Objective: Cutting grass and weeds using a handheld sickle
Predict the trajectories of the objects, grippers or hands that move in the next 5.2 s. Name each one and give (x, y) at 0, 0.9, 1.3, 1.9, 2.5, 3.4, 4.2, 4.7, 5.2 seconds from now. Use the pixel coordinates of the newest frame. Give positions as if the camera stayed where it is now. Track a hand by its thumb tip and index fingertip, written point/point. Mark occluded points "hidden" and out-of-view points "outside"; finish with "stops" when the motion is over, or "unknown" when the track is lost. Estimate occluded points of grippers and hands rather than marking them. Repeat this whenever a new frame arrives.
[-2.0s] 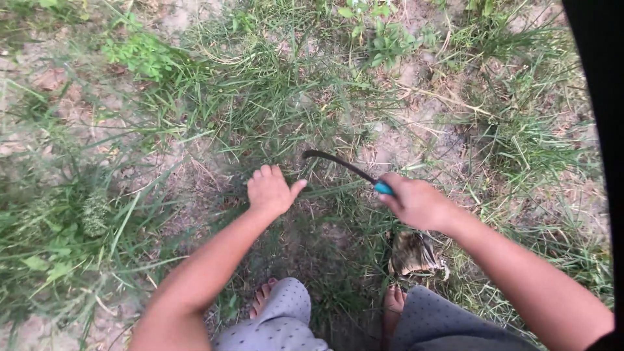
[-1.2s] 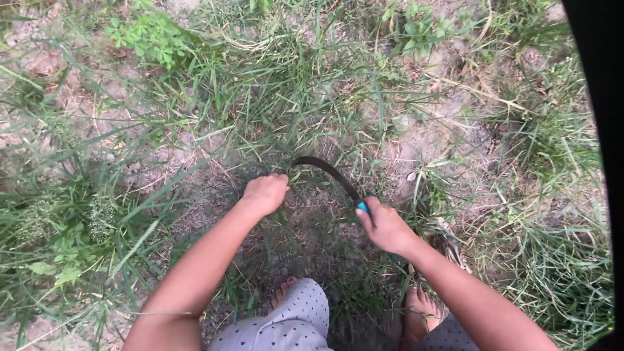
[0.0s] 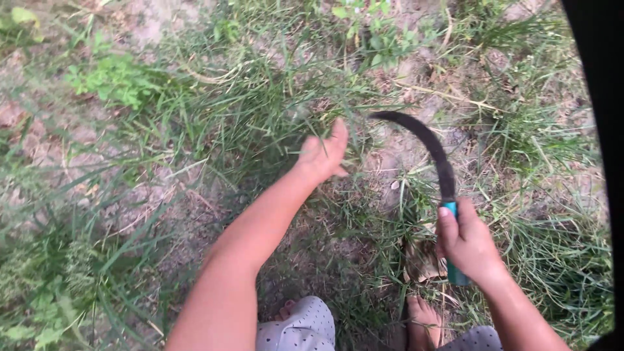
sickle with teal handle: (445, 180) (359, 156) (358, 163) (377, 202) (392, 180) (403, 176) (366, 197) (338, 204) (342, 220)
bunch of cut grass: (307, 151) (277, 135) (277, 135) (239, 103) (251, 162) (257, 199) (245, 210) (241, 204) (242, 198)
left hand: (341, 159)/(336, 133) (298, 133)/(293, 133) (300, 130)/(295, 132) (248, 103)/(251, 100) (271, 162)/(270, 158) (276, 201)/(282, 180) (259, 208)/(260, 193) (265, 210)/(263, 205) (253, 191)/(248, 191)
right hand: (440, 211)/(441, 216) (360, 174)/(370, 175) (357, 181)/(363, 189) (387, 213)/(389, 222) (392, 204)/(393, 210) (404, 198)/(405, 208) (370, 221)/(374, 222) (345, 226)/(353, 228) (355, 241)/(363, 236)

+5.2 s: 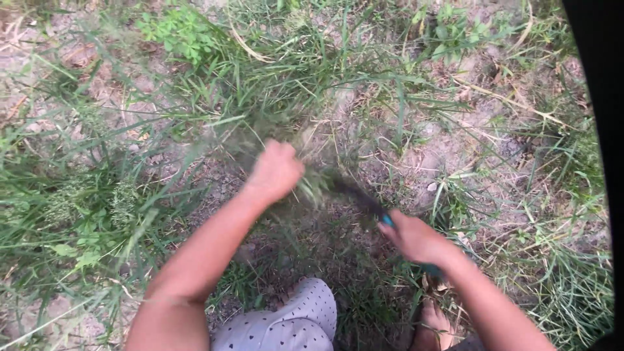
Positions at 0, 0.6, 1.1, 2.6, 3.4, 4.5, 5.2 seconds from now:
sickle with teal handle: (373, 209) (400, 187) (317, 202) (444, 192) (378, 101) (476, 144) outside
bunch of cut grass: (278, 168) (240, 213) (239, 205) (319, 63) (286, 88) (268, 61) (197, 17)
left hand: (290, 163)/(285, 162) (271, 216)/(263, 214) (260, 205)/(258, 203) (344, 76)/(351, 57) (312, 84)/(310, 82) (267, 72)/(271, 55) (189, 24)/outside
right hand: (383, 232)/(392, 229) (407, 211)/(410, 215) (324, 218)/(335, 214) (439, 227)/(436, 232) (375, 121)/(386, 128) (467, 168)/(473, 179) outside

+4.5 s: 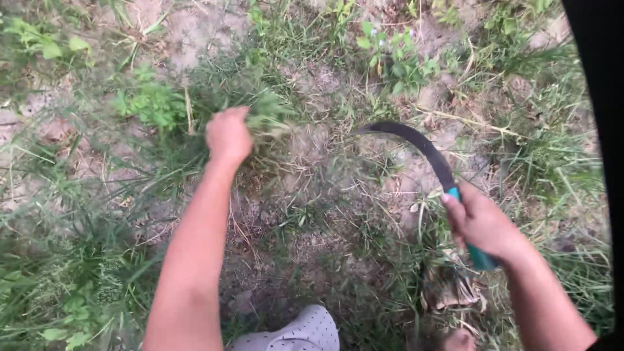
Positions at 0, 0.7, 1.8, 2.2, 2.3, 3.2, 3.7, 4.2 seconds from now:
sickle with teal handle: (444, 174) outside (497, 203) (431, 172) (425, 177) (498, 213) (487, 216) (460, 210)
bunch of cut grass: (244, 119) (176, 111) (364, 147) (353, 159) (357, 155) (371, 186) (341, 172) (346, 189)
left hand: (244, 129)/(246, 113) (168, 118)/(168, 86) (388, 144)/(387, 132) (370, 158)/(369, 156) (372, 153)/(370, 153) (398, 197)/(401, 196) (368, 171)/(364, 165) (363, 189)/(361, 187)
right hand: (441, 198)/(448, 205) outside (496, 229)/(499, 228) (434, 193)/(437, 189) (427, 195)/(429, 197) (496, 241)/(490, 244) (488, 247)/(483, 248) (464, 234)/(466, 229)

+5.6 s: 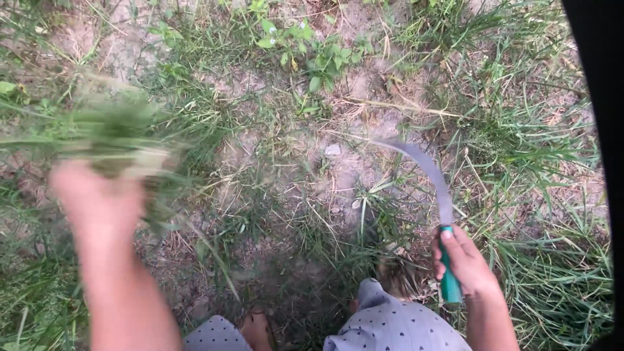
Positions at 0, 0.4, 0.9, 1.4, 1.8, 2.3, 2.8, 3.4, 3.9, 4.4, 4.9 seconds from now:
sickle with teal handle: (444, 203) (419, 212) (391, 211) (365, 242) (423, 208) (428, 209) (415, 185) (357, 104) (289, 96) (263, 106) (257, 113)
bunch of cut grass: (112, 146) (287, 210) (272, 217) (270, 190) (110, 174) (174, 146) outside (172, 113) (187, 135) (182, 133) (182, 127)
left hand: (148, 166)/(133, 146) (320, 217)/(305, 210) (283, 216)/(287, 212) (256, 195)/(261, 186) (138, 182)/(125, 173) (165, 165)/(156, 144) outside (153, 119)/(155, 115) (197, 126)/(197, 126) (197, 121)/(199, 119) (197, 114)/(199, 110)
right hand: (442, 233)/(434, 238) (421, 241)/(414, 245) (391, 235)/(391, 236) (374, 261)/(377, 261) (423, 238)/(416, 239) (425, 245)/(427, 237) (421, 224)/(420, 217) (368, 147)/(374, 130) (298, 125)/(303, 110) (263, 131)/(271, 134) (257, 134)/(267, 140)

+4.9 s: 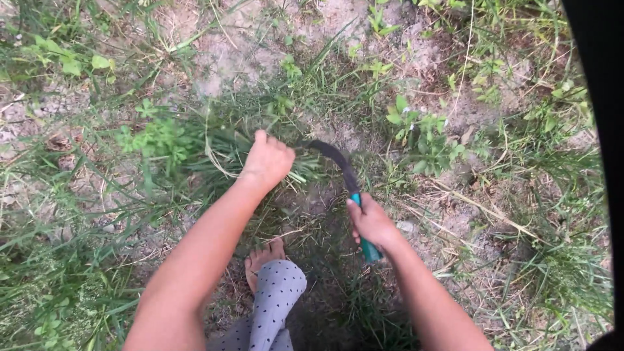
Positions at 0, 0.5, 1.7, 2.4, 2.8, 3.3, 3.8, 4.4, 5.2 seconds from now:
sickle with teal handle: (350, 180) (344, 196) (441, 203) (480, 212) (429, 202) (354, 204) (429, 218) (362, 196) (413, 213)
bunch of cut grass: (263, 164) (270, 164) (206, 52) (323, 167) (273, 120) (294, 136) (272, 186) (271, 164) (237, 207)
left hand: (284, 156)/(284, 151) (284, 163)/(283, 166) (201, 86)/(197, 59) (339, 167)/(343, 166) (281, 140)/(269, 121) (290, 125)/(295, 120) (293, 185)/(291, 178) (282, 163)/(286, 163) (261, 210)/(256, 198)
right hand: (345, 203)/(350, 210) (339, 215)/(345, 220) (434, 245)/(430, 249) (466, 252)/(461, 254) (419, 231)/(423, 238) (349, 231)/(354, 235) (424, 253)/(424, 259) (360, 222)/(368, 224) (412, 251)/(413, 252)

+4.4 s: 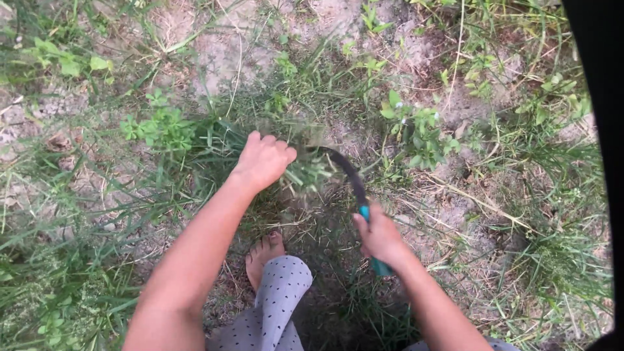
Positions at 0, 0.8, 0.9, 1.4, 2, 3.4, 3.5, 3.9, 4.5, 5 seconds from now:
sickle with teal handle: (358, 190) (408, 205) (402, 207) (315, 194) (323, 196) (283, 161) (259, 164) (321, 158) (290, 193) (246, 202)
bunch of cut grass: (268, 161) (236, 204) (236, 207) (226, 187) (202, 151) (178, 195) (176, 193) (101, 173) (160, 226) (161, 224)
left hand: (279, 160)/(284, 160) (260, 207)/(255, 195) (254, 204)/(253, 200) (247, 185)/(248, 184) (216, 153)/(219, 155) (190, 180)/(191, 180) (189, 181)/(190, 180) (90, 165)/(91, 164) (176, 216)/(180, 210) (177, 216)/(180, 215)
right hand: (357, 216)/(365, 217) (407, 242)/(409, 243) (400, 243)/(403, 244) (321, 215)/(332, 213) (332, 217)/(334, 217) (289, 191)/(300, 183) (267, 185)/(279, 179) (323, 191)/(325, 187) (301, 224)/(307, 218) (258, 219)/(269, 215)

